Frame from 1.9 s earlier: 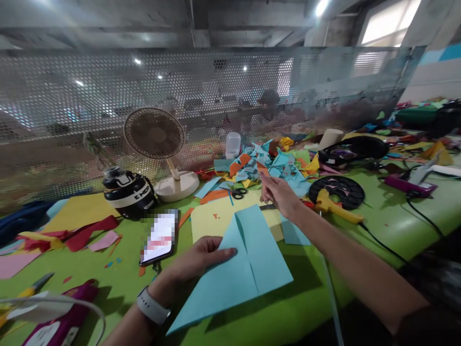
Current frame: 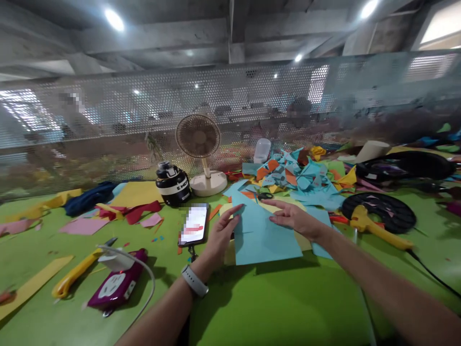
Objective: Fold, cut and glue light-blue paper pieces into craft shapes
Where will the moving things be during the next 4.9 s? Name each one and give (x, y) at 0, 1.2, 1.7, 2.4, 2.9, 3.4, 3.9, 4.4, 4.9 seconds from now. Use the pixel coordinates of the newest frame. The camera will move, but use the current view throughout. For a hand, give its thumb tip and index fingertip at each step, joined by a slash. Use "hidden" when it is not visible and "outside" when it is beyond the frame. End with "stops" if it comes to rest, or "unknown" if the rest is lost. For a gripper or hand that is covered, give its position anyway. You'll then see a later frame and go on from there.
light-blue folded paper sheet: (261, 233) (258, 224) (257, 221) (259, 221) (259, 223) (259, 219) (259, 221) (262, 222) (258, 229)
right hand: (269, 218)/(262, 202) (269, 225)/(263, 214) (270, 219)/(268, 211) (272, 214)/(271, 207) (272, 210)/(271, 210) (273, 210)/(273, 209) (278, 205)/(276, 206) (280, 200)/(282, 209) (281, 199)/(282, 206)

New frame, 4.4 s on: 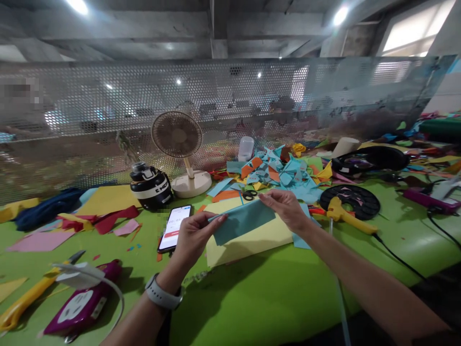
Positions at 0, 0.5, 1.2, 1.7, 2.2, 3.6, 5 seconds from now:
light-blue folded paper sheet: (243, 220) (239, 227) (238, 255) (240, 252) (239, 249) (234, 269) (247, 232)
left hand: (227, 219)/(224, 220) (228, 216)/(226, 218) (240, 232)/(239, 238) (240, 230)/(239, 237) (238, 227)/(236, 238) (238, 244)/(227, 257) (235, 235)/(235, 217)
right hand: (260, 196)/(263, 205) (260, 195)/(262, 202) (242, 216)/(249, 221) (243, 214)/(251, 219) (244, 212)/(252, 217) (258, 225)/(257, 231) (269, 219)/(271, 222)

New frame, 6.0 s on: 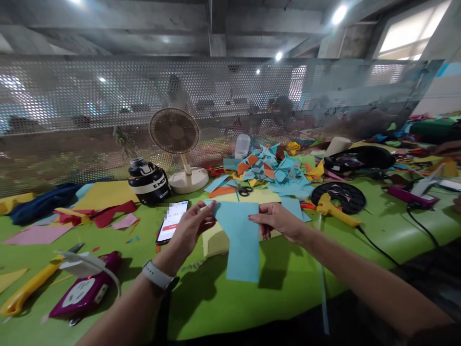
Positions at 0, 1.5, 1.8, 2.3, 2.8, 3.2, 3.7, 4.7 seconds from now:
light-blue folded paper sheet: (241, 235) (231, 241) (230, 245) (229, 243) (227, 236) (220, 229) (231, 222) (231, 222)
red craft knife: hidden (270, 206) (270, 206) (270, 206) (278, 204) (272, 200) (261, 210) (261, 228)
light-blue rectangular paper strip: (292, 209) (294, 225) (293, 222) (273, 186) (268, 191) stops
left hand: (219, 206)/(216, 207) (227, 243)/(227, 235) (225, 245)/(227, 236) (225, 244)/(225, 235) (222, 236)/(221, 228) (217, 226)/(214, 222) (230, 253)/(230, 224) (233, 262)/(232, 231)
right hand: (247, 218)/(258, 224) (283, 214)/(293, 194) (289, 210)/(293, 193) (284, 181)/(284, 184) (291, 210)/(283, 205) (279, 206)/(275, 202) (264, 216)/(258, 210) (267, 233)/(258, 224)

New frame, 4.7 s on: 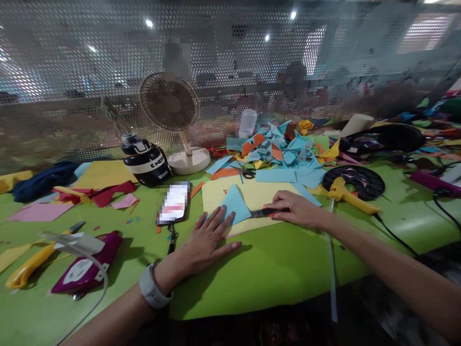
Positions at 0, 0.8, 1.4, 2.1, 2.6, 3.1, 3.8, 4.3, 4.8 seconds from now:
light-blue folded paper sheet: (234, 206) (242, 201) (240, 202) stops
red craft knife: (267, 212) (270, 208) (269, 210) (266, 213) (261, 217) (257, 218) (255, 217) (254, 218) (247, 219)
left hand: (236, 246)/(235, 215) (240, 239)/(244, 210) (240, 248)/(238, 213) (244, 247)/(237, 213) (244, 247)/(238, 213) (226, 219)/(233, 215) (219, 225)/(229, 217) stops
right hand: (273, 218)/(263, 209) (274, 216)/(265, 205) (273, 216)/(264, 208) (272, 218)/(262, 210) (266, 220)/(256, 213) (267, 220)/(259, 213) (263, 219)/(255, 212) (262, 220)/(254, 214) (257, 222)/(248, 216)

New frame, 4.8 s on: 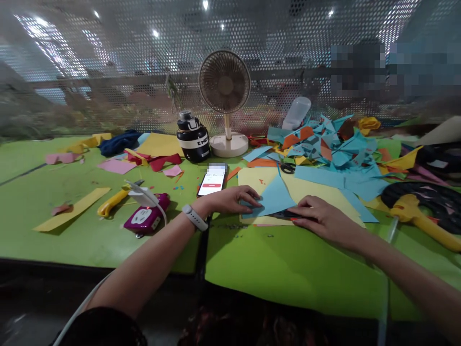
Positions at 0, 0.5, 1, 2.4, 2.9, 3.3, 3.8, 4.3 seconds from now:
light-blue folded paper sheet: (274, 197) (275, 198) (273, 197) (275, 199) (276, 184) (275, 200) (275, 201) (277, 196)
red craft knife: (289, 215) (285, 218) (277, 217) (338, 177) (363, 204) stops
light-blue paper offcut: hidden hidden hidden hidden (269, 202) (311, 189) (339, 180) (339, 180)
left hand: (253, 213)/(264, 210) (251, 213)/(264, 211) (249, 212)/(263, 211) (251, 219)/(255, 197) (251, 216)/(248, 201) (254, 193)/(254, 189) (259, 205)/(259, 200) (276, 202)/(274, 197)
right hand: (295, 221)/(284, 213) (291, 222)/(280, 214) (288, 224)/(277, 216) (334, 179)/(331, 179) (284, 189)/(281, 177) (305, 172)/(304, 179) (281, 183)/(283, 176) (292, 184)/(294, 162)

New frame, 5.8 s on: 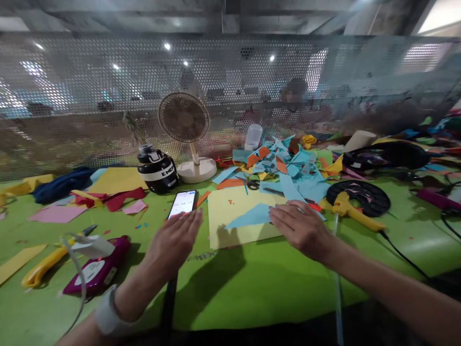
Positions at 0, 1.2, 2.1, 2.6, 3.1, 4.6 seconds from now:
light-blue folded paper sheet: (251, 216) (240, 220) (243, 218) (241, 218) (240, 218) (236, 223)
left hand: (192, 228)/(208, 215) (232, 234)/(233, 235) (248, 255)/(241, 222) (259, 273)/(248, 228) (250, 254)/(244, 229) (211, 236)/(208, 238)
right hand: (277, 221)/(267, 218) (250, 231)/(250, 233) stops

